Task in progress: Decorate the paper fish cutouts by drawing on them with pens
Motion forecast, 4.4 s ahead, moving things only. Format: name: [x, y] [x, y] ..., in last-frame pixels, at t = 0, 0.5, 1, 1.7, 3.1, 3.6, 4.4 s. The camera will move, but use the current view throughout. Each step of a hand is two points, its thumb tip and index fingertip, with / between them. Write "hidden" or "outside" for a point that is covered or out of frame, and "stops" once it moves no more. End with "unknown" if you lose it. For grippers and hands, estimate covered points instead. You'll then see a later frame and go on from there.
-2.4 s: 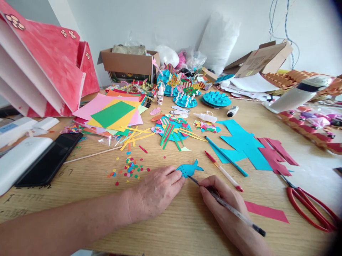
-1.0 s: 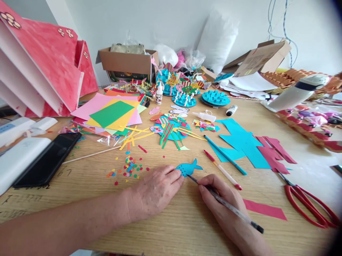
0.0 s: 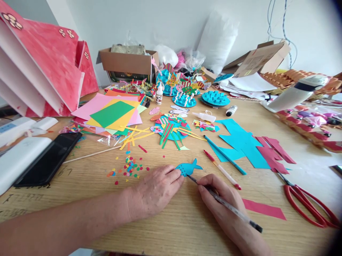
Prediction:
blue paper fish cutout: [188, 168] [188, 168] [188, 168] [186, 170] [196, 193] [216, 249] [201, 203]
black pen with clear barrel: [225, 203] [243, 208] [238, 203] [219, 166] hidden hidden hidden
left hand: [176, 186]/[184, 180] [176, 186]/[183, 184] [170, 174]/[176, 178] [173, 178]/[174, 171] [194, 180]/[171, 186] [206, 221]/[167, 217] [179, 178]/[167, 185]
right hand: [200, 186]/[198, 188] [215, 185]/[213, 184] [226, 188]/[215, 182] [212, 166]/[205, 167] [208, 195]/[207, 193] [220, 215]/[211, 205] [203, 182]/[208, 195]

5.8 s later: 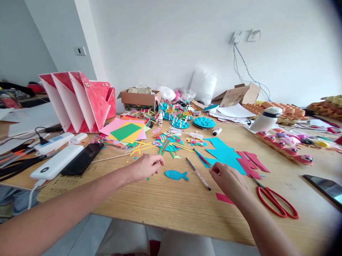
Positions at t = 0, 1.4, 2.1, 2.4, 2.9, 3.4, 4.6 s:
red pen with translucent barrel: [206, 164] [208, 165] [182, 197] hidden [203, 186] [189, 168] [182, 163]
long teal pen: [208, 162] [211, 161] [216, 160] stops
left hand: [158, 165]/[163, 167] [165, 176]/[165, 178] [185, 177]/[179, 183] unknown
right hand: [212, 170]/[212, 176] [213, 168]/[210, 167] [179, 190]/[186, 195] [180, 193]/[179, 188] [201, 185]/[198, 181] [192, 185]/[188, 183] [192, 183]/[181, 177]

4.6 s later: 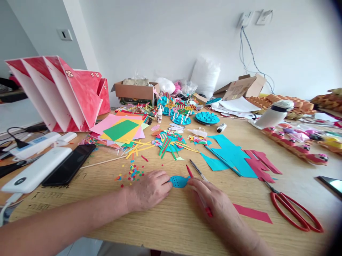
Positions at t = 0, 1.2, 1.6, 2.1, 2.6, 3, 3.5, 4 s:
red pen with translucent barrel: [199, 191] [204, 192] [203, 196] stops
left hand: [167, 191]/[167, 190] [174, 206]/[180, 188] [176, 206]/[180, 189] [177, 204]/[180, 188] [175, 203]/[180, 188] stops
right hand: [199, 193]/[186, 186] [192, 184]/[193, 187] [191, 188]/[188, 188] [189, 190]/[187, 191] stops

